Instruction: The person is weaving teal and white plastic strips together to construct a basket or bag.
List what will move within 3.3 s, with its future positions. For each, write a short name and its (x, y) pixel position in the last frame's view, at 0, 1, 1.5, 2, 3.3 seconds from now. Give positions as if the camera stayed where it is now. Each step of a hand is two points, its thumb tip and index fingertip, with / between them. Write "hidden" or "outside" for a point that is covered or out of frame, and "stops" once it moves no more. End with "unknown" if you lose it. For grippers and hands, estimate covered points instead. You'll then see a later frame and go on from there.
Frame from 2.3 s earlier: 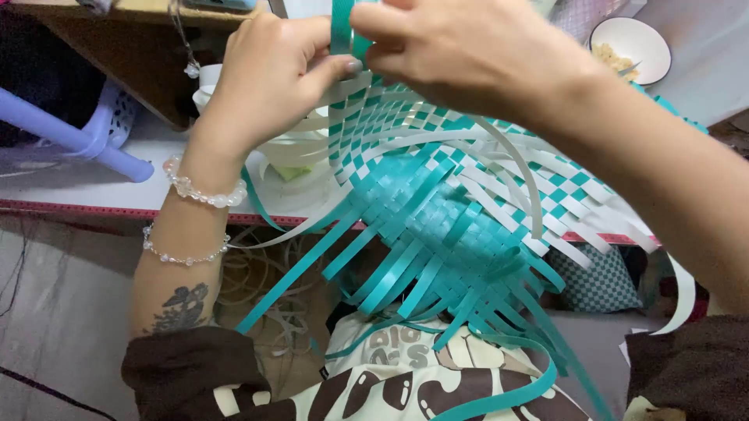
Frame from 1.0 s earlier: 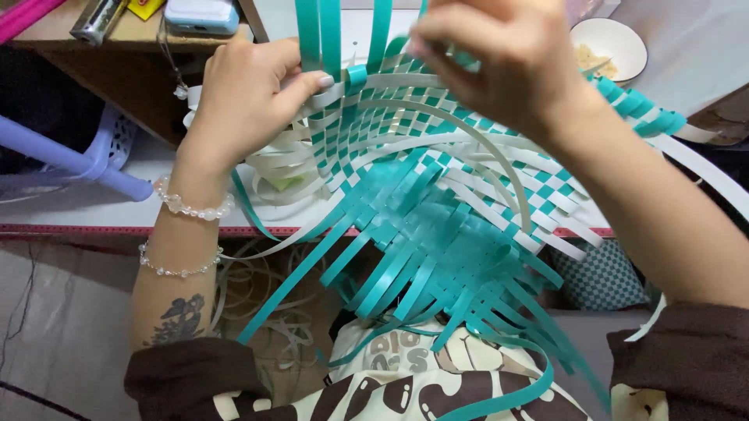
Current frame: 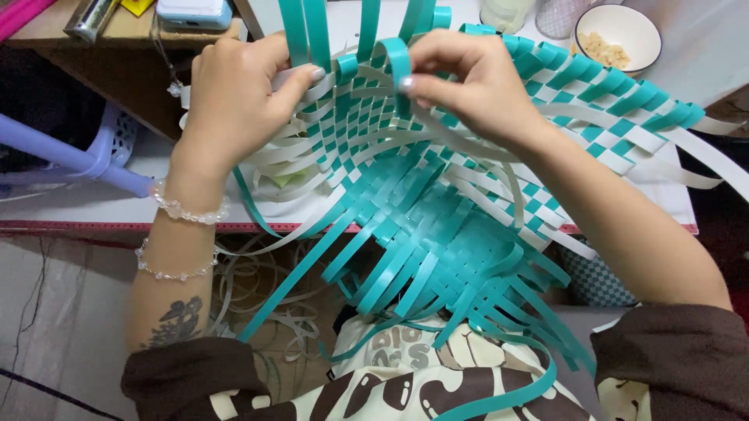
teal and white woven basket: (451, 175) (455, 174) (443, 166) (429, 168) (443, 168)
left hand: (316, 68)/(272, 88) (368, 98)/(358, 49) (346, 95)/(345, 46) (348, 99)/(339, 49) (338, 101)/(337, 67)
right hand: (403, 83)/(399, 76) (395, 77)/(401, 78) (394, 57)/(391, 50) (380, 65)/(379, 56) (374, 59)/(377, 68)

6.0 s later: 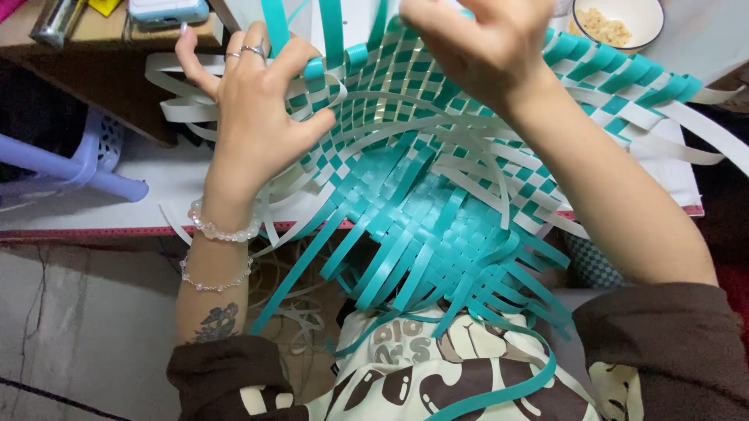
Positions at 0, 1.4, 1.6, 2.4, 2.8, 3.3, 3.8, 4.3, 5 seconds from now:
teal and white woven basket: (439, 164) (431, 172) (441, 175) (459, 162) (445, 165) (443, 159) (432, 163) (431, 162) (442, 158)
left hand: (323, 99)/(313, 70) (355, 74)/(365, 11) (401, 38)/outside (400, 37)/(378, 46) (375, 89)/(350, 52) (352, 64)/(349, 51) (358, 64)/(358, 56) (350, 56)/(362, 48) (356, 66)/(355, 46)

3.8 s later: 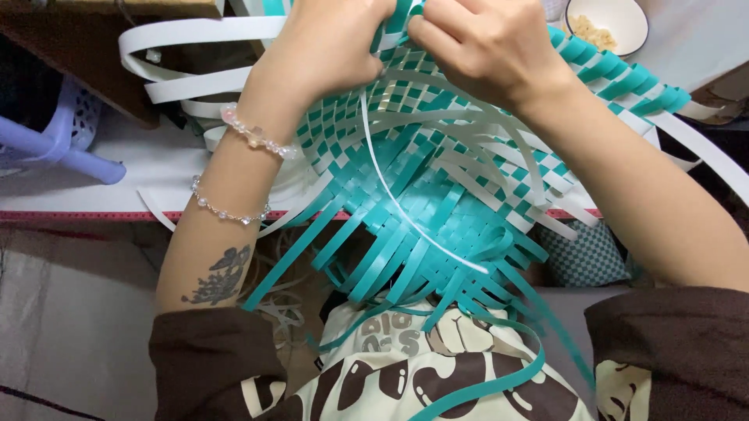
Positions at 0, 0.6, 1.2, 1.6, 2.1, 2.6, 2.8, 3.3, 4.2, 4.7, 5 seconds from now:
left hand: (368, 52)/(369, 44) (360, 43)/(374, 36) (366, 54)/(367, 33) (378, 59)/(365, 45) (379, 64)/(366, 44) (379, 59)/(370, 47) (376, 56)/(362, 43) (372, 60)/(361, 44) (378, 63)/(357, 46) stops
right hand: (428, 10)/(428, 29) (441, 10)/(441, 31) (419, 29)/(406, 36) (404, 43)/(436, 8) (414, 30)/(409, 16) (415, 20)/(421, 8) (416, 3)/(418, 2) (418, 27)/(425, 11) (426, 12)/outside outside (430, 25)/(434, 1)

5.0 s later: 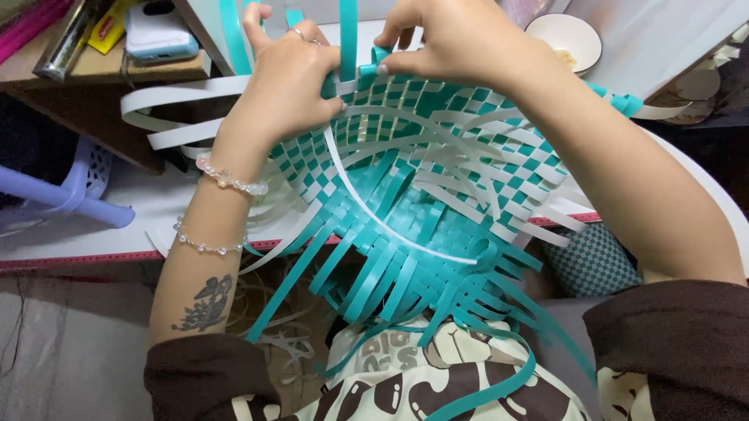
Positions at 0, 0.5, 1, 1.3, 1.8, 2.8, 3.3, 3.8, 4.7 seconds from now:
left hand: (347, 103)/(327, 90) (344, 99)/(330, 93) (344, 101)/(327, 92) (341, 100)/(329, 90) (342, 98)/(324, 88) (340, 94)/(326, 84) (345, 99)/(326, 92) (336, 93)/(327, 86) (335, 92)/(326, 85)
right hand: (382, 68)/(384, 47) (383, 72)/(384, 61) (382, 80)/(389, 58) (379, 73)/(408, 82) (380, 72)/(386, 57) (396, 68)/(400, 47) (405, 73)/(400, 54) (406, 72)/(393, 53) (398, 69)/(399, 55)

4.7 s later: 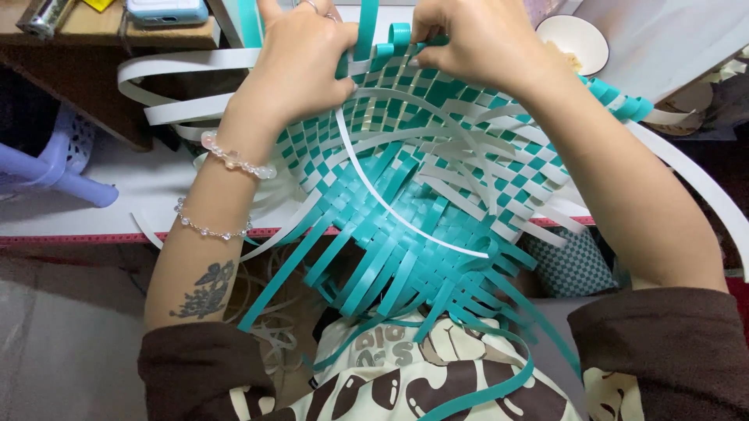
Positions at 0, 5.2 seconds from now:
teal and white woven basket: (421, 173) (434, 186)
left hand: (346, 76)/(338, 69) (292, 282)/(294, 288)
right hand: (415, 58)/(416, 43) (471, 80)/(478, 60)

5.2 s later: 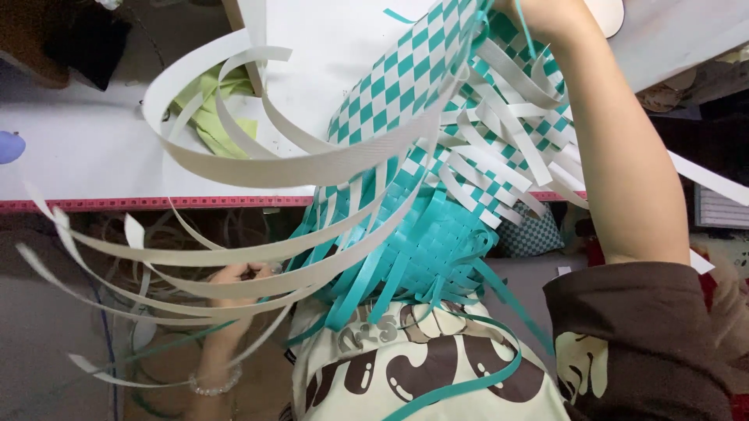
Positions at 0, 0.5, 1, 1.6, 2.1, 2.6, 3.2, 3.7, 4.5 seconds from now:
teal and white woven basket: (433, 164) (435, 153) (465, 159) (461, 166) (447, 170) (443, 172) (441, 168) (435, 168) (440, 171)
left hand: (270, 268)/(272, 273) (274, 264)/(269, 263) (531, 112)/(543, 95) (439, 8)/(420, 20) (392, 35)/(389, 7) (381, 31)/(401, 1) (389, 25)/(403, 11) (382, 11)/(404, 10) (378, 20)/(391, 19)

